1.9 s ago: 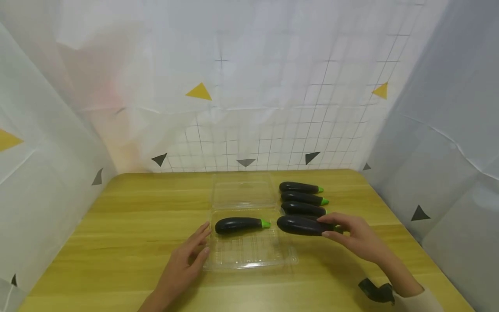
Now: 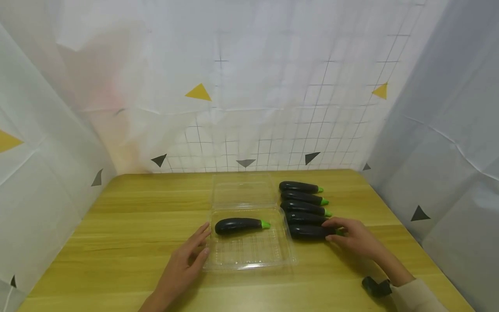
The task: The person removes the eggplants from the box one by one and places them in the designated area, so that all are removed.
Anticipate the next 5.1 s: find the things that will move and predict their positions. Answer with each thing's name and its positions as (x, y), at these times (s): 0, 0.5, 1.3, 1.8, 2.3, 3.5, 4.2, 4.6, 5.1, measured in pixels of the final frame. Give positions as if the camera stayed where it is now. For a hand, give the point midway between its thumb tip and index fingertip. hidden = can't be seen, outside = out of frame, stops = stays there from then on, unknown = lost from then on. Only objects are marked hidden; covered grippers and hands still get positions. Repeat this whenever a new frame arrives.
right hand: (329, 232) (331, 231) (322, 217) (305, 211) (289, 208) (260, 212) (252, 218) (247, 223) (251, 232)

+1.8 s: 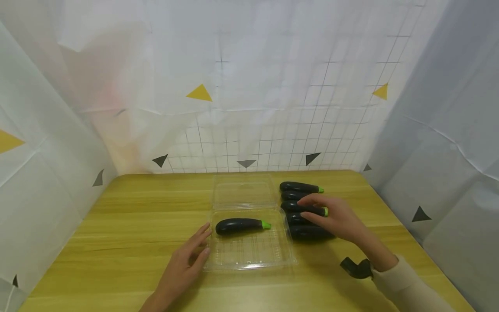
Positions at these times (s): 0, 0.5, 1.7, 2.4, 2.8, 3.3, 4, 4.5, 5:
dark purple eggplant with green stem: (241, 225) (241, 225) (241, 225) (241, 225) (240, 228) (243, 235) (243, 222) (246, 219) (256, 218)
right hand: (306, 211) (289, 209) (261, 212) (253, 218) (248, 223) (251, 233) (250, 223) (254, 219) (265, 218)

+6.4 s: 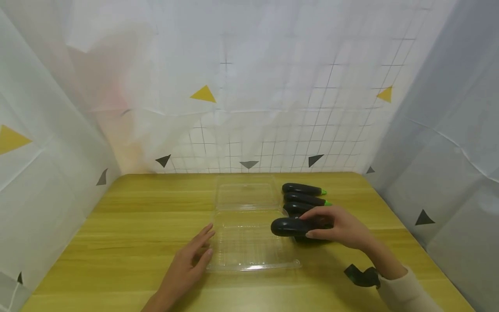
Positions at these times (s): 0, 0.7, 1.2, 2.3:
dark purple eggplant with green stem: (299, 227) (320, 236) (326, 246) (323, 248)
right hand: (309, 228) (329, 235) (335, 243) (330, 248)

